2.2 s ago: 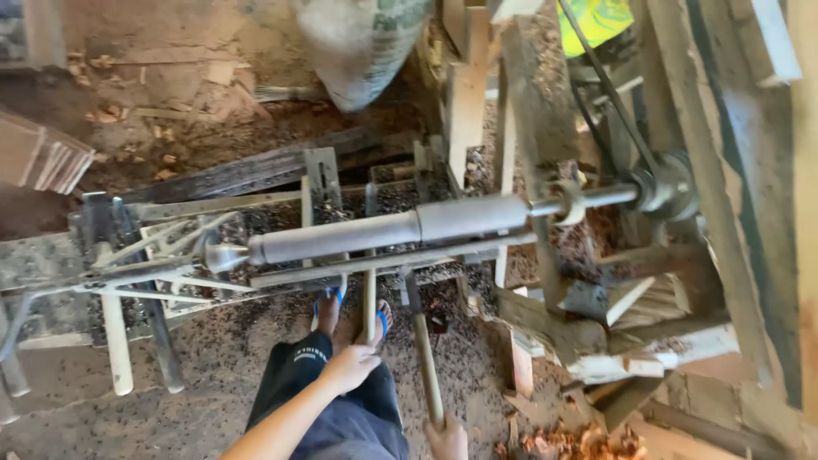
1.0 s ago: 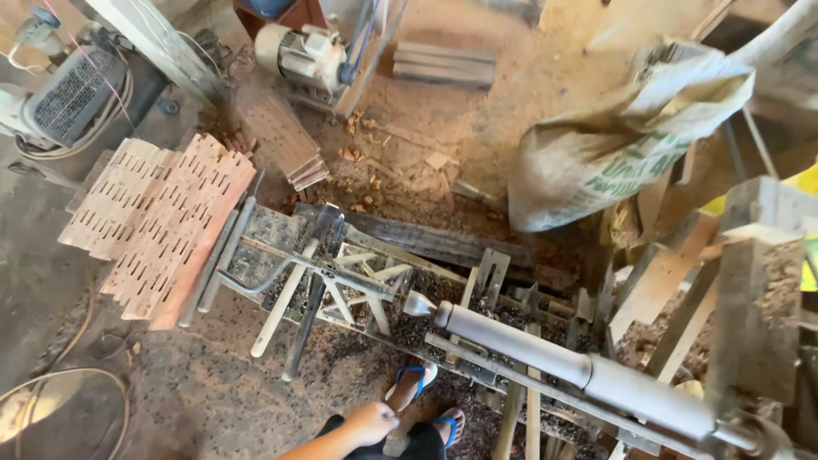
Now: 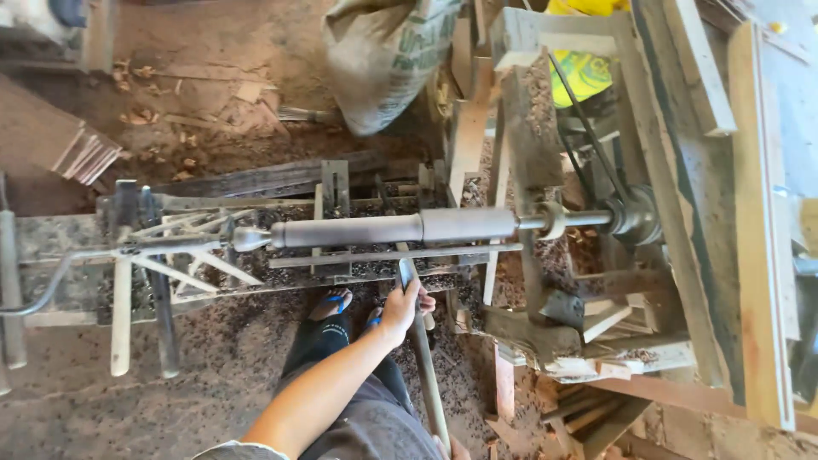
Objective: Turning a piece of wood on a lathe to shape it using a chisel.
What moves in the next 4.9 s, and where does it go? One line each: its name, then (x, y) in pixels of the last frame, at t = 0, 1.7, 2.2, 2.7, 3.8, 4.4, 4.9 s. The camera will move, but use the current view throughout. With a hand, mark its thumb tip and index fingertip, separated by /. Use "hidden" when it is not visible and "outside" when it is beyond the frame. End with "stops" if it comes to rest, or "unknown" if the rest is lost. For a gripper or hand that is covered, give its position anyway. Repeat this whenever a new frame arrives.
wood-handled turning gouge: (423, 358) (419, 337) (410, 346) stops
left hand: (417, 279)/(425, 292) (427, 267)/(435, 270) (420, 264)/(427, 270) (422, 263)/(428, 272) (420, 263)/(426, 271) (422, 262)/(422, 284) (418, 264)/(426, 270)

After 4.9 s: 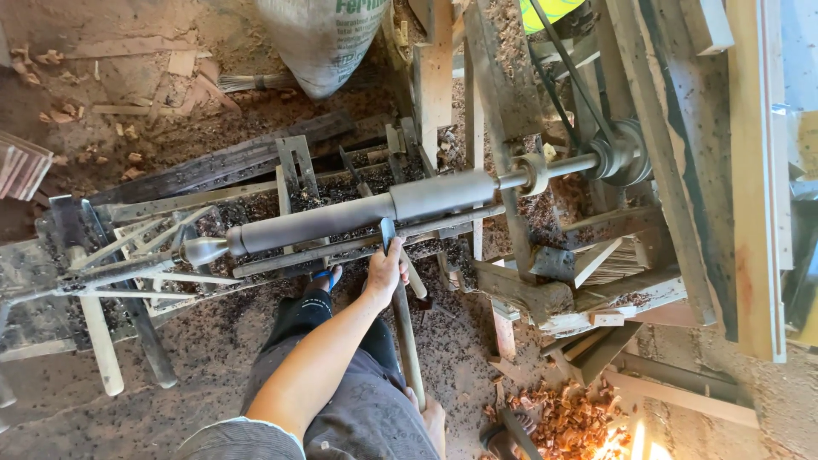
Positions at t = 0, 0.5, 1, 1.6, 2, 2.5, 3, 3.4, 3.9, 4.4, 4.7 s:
left hand: (396, 239)/(407, 243) (399, 238)/(407, 247) (404, 236)/(406, 258) (402, 238)/(405, 255) (400, 238)/(407, 248) (395, 237)/(400, 253) (397, 235)/(400, 259) (399, 235)/(402, 257) (399, 234)/(399, 255) (401, 239)/(389, 258) (388, 209)/(388, 189)
right hand: (407, 389)/(408, 403) (406, 389)/(403, 408) (410, 391)/(401, 411) (411, 391)/(408, 411) (410, 388)/(411, 399) (407, 388)/(405, 403) (409, 389)/(400, 412) (411, 410)/(404, 439) (407, 391)/(403, 418) (409, 393)/(403, 407) (409, 393)/(403, 410)

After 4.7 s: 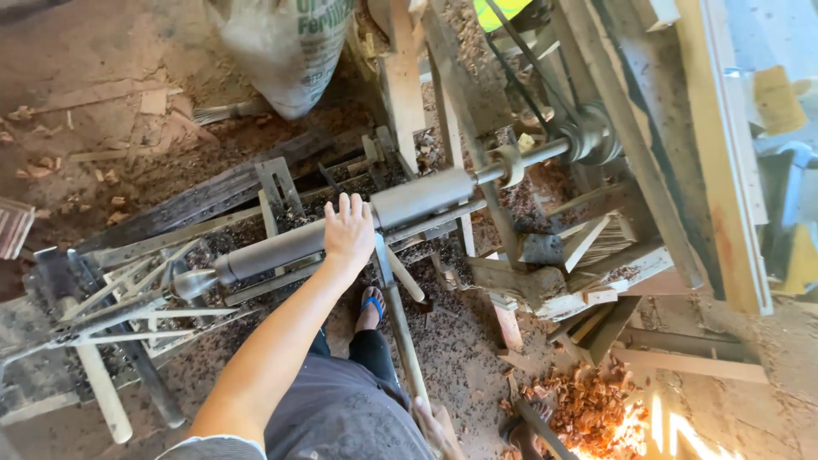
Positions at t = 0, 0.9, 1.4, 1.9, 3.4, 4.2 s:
wood-handled turning gouge: (397, 322) (406, 332) (404, 331) (405, 328) (402, 325) (379, 288)
left hand: (365, 222)/(362, 202) (377, 252)/(394, 250) (372, 252)/(395, 255) (380, 248)/(396, 260) (383, 244)/(393, 271) (337, 322)/(323, 333)
right hand: (417, 398)/(415, 416) (422, 397)/(431, 406) (423, 393)/(430, 400) (422, 394)/(419, 407) (421, 395)/(418, 421) (395, 343)/(408, 344)

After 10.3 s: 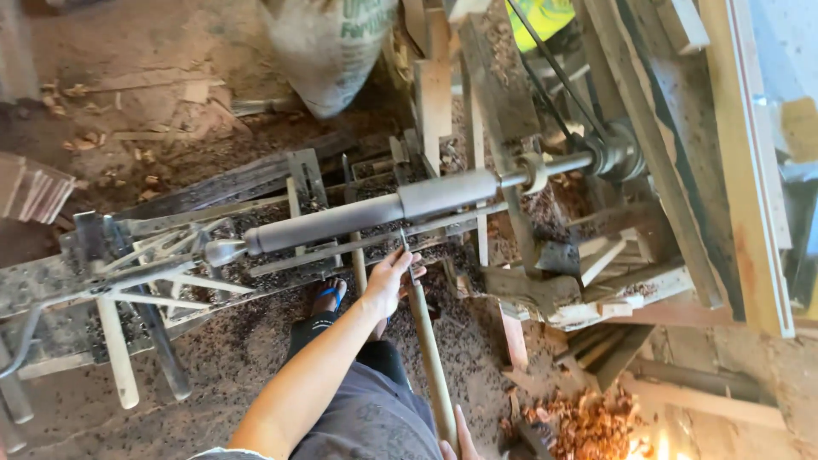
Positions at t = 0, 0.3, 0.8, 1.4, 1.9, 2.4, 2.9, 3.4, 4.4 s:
wood-handled flat skew chisel: (427, 340) (417, 333) (413, 324) (411, 322) (411, 322) (419, 321) stops
left hand: (407, 255)/(411, 248) (404, 246)/(410, 241) (401, 239)/(407, 236) (406, 236)/(409, 233) (407, 235)/(408, 233) (401, 238)/(404, 232) (396, 237)/(401, 232) stops
right hand: (441, 444)/(460, 412) (425, 441)/(447, 408) (421, 438)/(444, 406) (416, 435)/(434, 405) (421, 429)/(433, 400) (438, 425)/(451, 395) (451, 417)/(461, 386) stops

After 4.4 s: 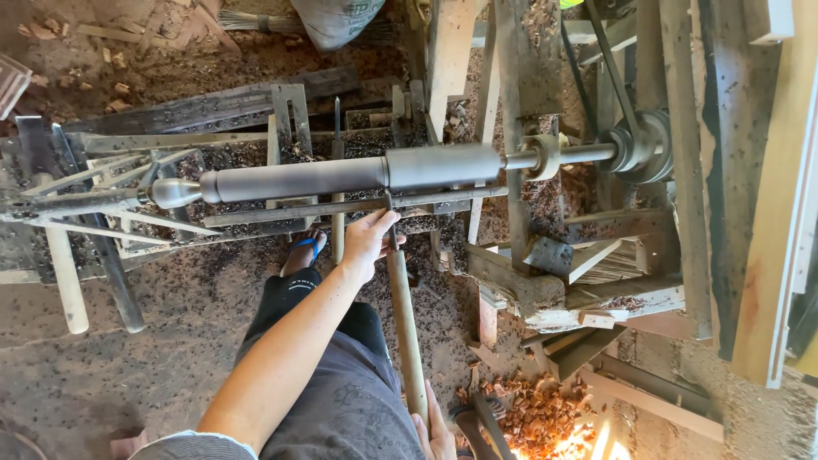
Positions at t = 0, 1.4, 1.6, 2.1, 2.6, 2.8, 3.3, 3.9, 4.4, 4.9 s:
wood-handled flat skew chisel: (403, 307) (402, 306) (401, 308) (403, 307) (399, 297) (393, 290) (390, 276) stops
left hand: (392, 215)/(395, 210) (389, 212)/(394, 207) (391, 213)/(395, 209) (388, 214)/(396, 210) (385, 212)/(405, 212) (382, 208)/(402, 213) (379, 200)/(399, 211) (380, 197)/(400, 211) (383, 196)/(402, 210) (387, 197)/(401, 208)
right hand: (415, 413)/(431, 383) (410, 413)/(431, 381) (409, 415)/(427, 383) (413, 413)/(435, 379) (397, 388)/(406, 394) (383, 378)/(393, 378) (380, 365)/(391, 373) (380, 365)/(388, 375) (379, 365)/(385, 378) (375, 373)/(385, 380)

